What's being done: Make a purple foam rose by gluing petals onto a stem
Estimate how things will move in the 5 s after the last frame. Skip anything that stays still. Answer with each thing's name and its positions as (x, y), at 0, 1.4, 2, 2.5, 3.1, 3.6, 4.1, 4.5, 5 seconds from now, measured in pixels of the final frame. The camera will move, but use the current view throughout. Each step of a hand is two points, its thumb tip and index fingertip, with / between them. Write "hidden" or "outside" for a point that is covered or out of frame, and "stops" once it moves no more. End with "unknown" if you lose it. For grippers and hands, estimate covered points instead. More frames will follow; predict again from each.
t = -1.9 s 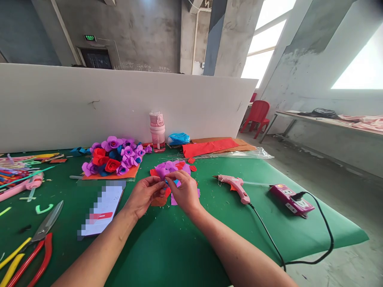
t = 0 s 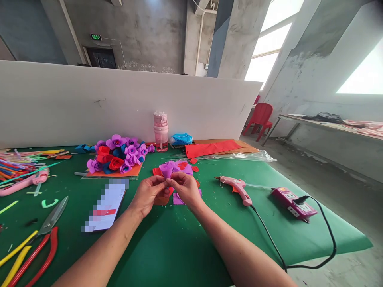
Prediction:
purple foam rose on a stem: (167, 170) (162, 168) (161, 168) (156, 168) stops
pink hot glue gun with black cord: (238, 188) (237, 178) (234, 171) (199, 175) (182, 173) stops
left hand: (171, 182)/(167, 183) (168, 180)/(163, 176) (166, 179)/(162, 176) (161, 177)/(158, 175) stops
right hand: (167, 179)/(168, 180) (241, 176)/(239, 177) (236, 183)/(233, 181) (201, 182)/(194, 183) (182, 182)/(178, 181) (180, 183)/(177, 182) (181, 183)/(179, 177) stops

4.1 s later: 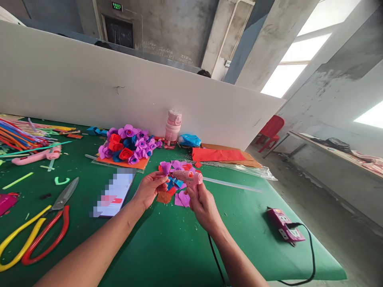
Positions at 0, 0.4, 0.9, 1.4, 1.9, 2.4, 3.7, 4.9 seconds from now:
pink hot glue gun with black cord: (191, 180) (191, 180) (191, 180) (191, 180) (192, 180) (199, 184) (225, 195) (225, 195)
right hand: (189, 189)/(186, 182) (189, 190)/(185, 182) (189, 190)/(185, 181) (190, 190)/(187, 181) (191, 190)/(188, 180) (197, 190)/(194, 194) (182, 170)/(177, 170) (173, 183)/(167, 174)

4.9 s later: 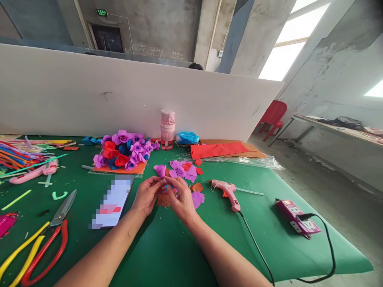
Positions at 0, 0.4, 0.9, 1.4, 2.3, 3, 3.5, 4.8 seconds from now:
purple foam rose on a stem: (160, 171) (162, 171) (159, 169) (157, 168) (156, 168) (161, 169) (167, 173) (168, 196)
left hand: (167, 181)/(164, 180) (168, 181)/(165, 181) (165, 179)/(163, 179) (163, 178)/(161, 178) (162, 178)/(161, 178) (166, 180)/(164, 180) (170, 185)/(170, 184) (172, 221)/(169, 213)
right hand: (170, 186)/(163, 178) (177, 176)/(176, 178) (181, 172)/(180, 178) (184, 171)/(183, 180) (174, 181)/(175, 189) (174, 178)/(176, 193) (172, 188)/(171, 179) (162, 214)/(164, 210)

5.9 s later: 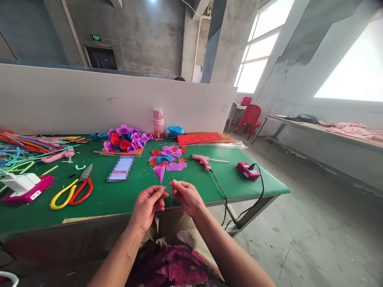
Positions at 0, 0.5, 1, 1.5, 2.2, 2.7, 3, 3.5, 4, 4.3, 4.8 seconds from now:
left hand: (165, 189)/(166, 190) (168, 183)/(168, 185) (168, 184)/(167, 186) (167, 184)/(166, 187) (158, 178)/(157, 181) (167, 177)/(167, 179) (165, 175)/(167, 179) (165, 177)/(167, 177) (167, 177)/(167, 178) (165, 179)/(165, 177) (166, 175)/(167, 176)
right hand: (174, 180)/(172, 185) (175, 175)/(171, 179) (169, 177)/(171, 182) (171, 176)/(171, 180) (165, 178)/(163, 181) (165, 180)/(164, 183) stops

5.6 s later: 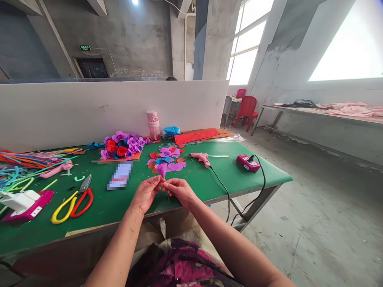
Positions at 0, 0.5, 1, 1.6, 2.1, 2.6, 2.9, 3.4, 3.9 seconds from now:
purple foam rose on a stem: (162, 170) (162, 174) (134, 171) (164, 201) (170, 207) (151, 198) (150, 200) (156, 197) (150, 199)
left hand: (162, 178)/(164, 179) (165, 186)/(163, 182) (146, 179)/(145, 179) (167, 208)/(165, 208) (173, 213)/(170, 216) (161, 209)/(158, 211) (159, 210)/(156, 212) (164, 208)/(161, 211) (159, 210)/(156, 213)
right hand: (164, 184)/(162, 187) (162, 188)/(162, 190) (164, 201)/(161, 204) (223, 230)/(222, 232) (180, 214)/(178, 203) (174, 198)/(170, 190) (176, 215)/(177, 196) (198, 207)/(190, 187) (172, 202)/(178, 183)

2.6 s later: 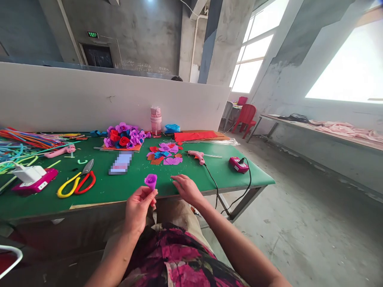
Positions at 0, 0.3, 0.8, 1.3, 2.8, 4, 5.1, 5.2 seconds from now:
purple foam rose on a stem: (151, 182) (151, 184) (155, 182) (150, 183) (160, 189) (165, 193) stops
left hand: (159, 192)/(156, 194) (157, 193)/(154, 194) (162, 191)/(159, 194) (157, 193)/(154, 195) (160, 195)/(161, 196) (162, 197)/(163, 198) stops
right hand: (170, 185)/(167, 179) (170, 201)/(172, 185) (190, 194)/(186, 177) (168, 190)/(175, 175) (176, 186)/(179, 192) (169, 185)/(166, 194) (169, 189)/(167, 193) (170, 187)/(169, 194)

